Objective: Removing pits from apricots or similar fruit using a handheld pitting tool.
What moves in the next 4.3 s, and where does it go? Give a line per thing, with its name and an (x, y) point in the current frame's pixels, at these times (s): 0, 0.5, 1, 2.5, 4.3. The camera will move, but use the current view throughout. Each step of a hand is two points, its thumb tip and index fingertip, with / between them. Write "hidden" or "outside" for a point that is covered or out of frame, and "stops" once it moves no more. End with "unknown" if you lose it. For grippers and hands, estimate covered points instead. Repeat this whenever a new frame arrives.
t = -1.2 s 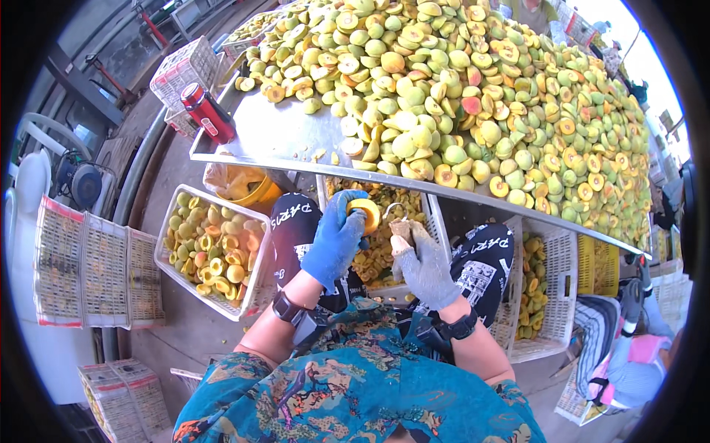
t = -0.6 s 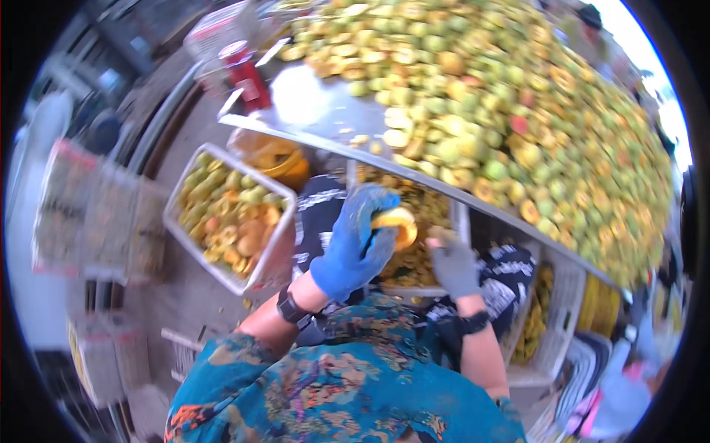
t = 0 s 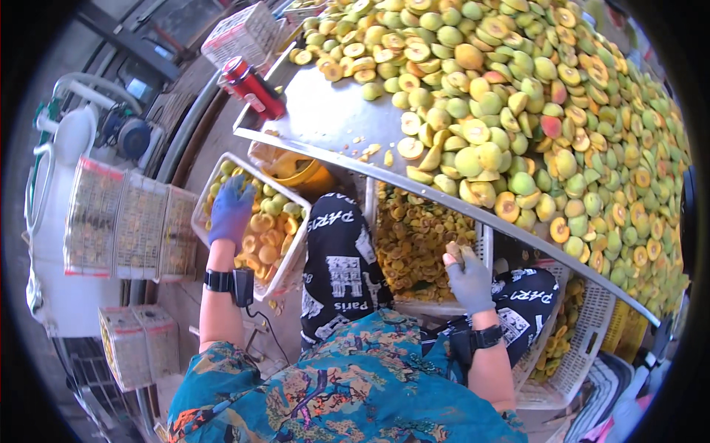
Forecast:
wooden-handled pitting tool: (455, 251) (437, 251) (472, 240) (476, 259) (412, 297)
yellow apricot half: hidden hidden hidden (449, 219) (417, 283)
left hand: (255, 188)/(246, 178) (385, 146)/(380, 137) (415, 241)/(428, 224) (448, 201)/(451, 202) (411, 262)/(429, 264)
right hand: (447, 256)/(454, 252) (430, 260)/(432, 250) (457, 255)/(465, 236) (468, 273)/(475, 253) (396, 310)/(403, 295)

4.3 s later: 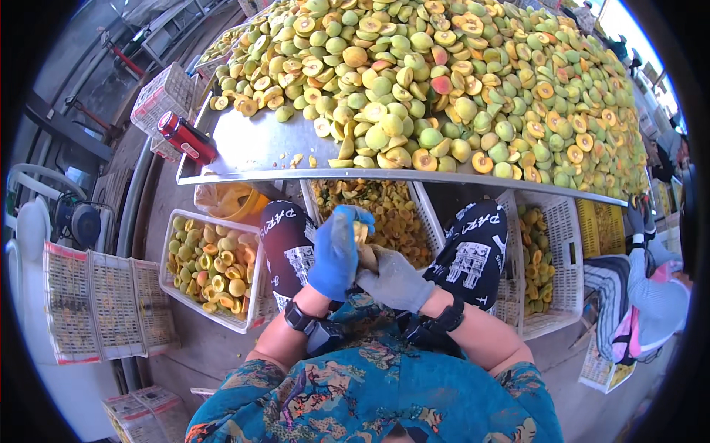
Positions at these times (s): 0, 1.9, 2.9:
wooden-handled pitting tool: (365, 254) (383, 216) (380, 232)
yellow apricot half: (358, 231) (356, 207) hidden
left hand: (343, 211)/(365, 217) (357, 202)/(354, 187) (313, 130)/(303, 113)
right hand: (355, 268)/(357, 257) (379, 229)/(383, 215) (377, 241)/(382, 231)

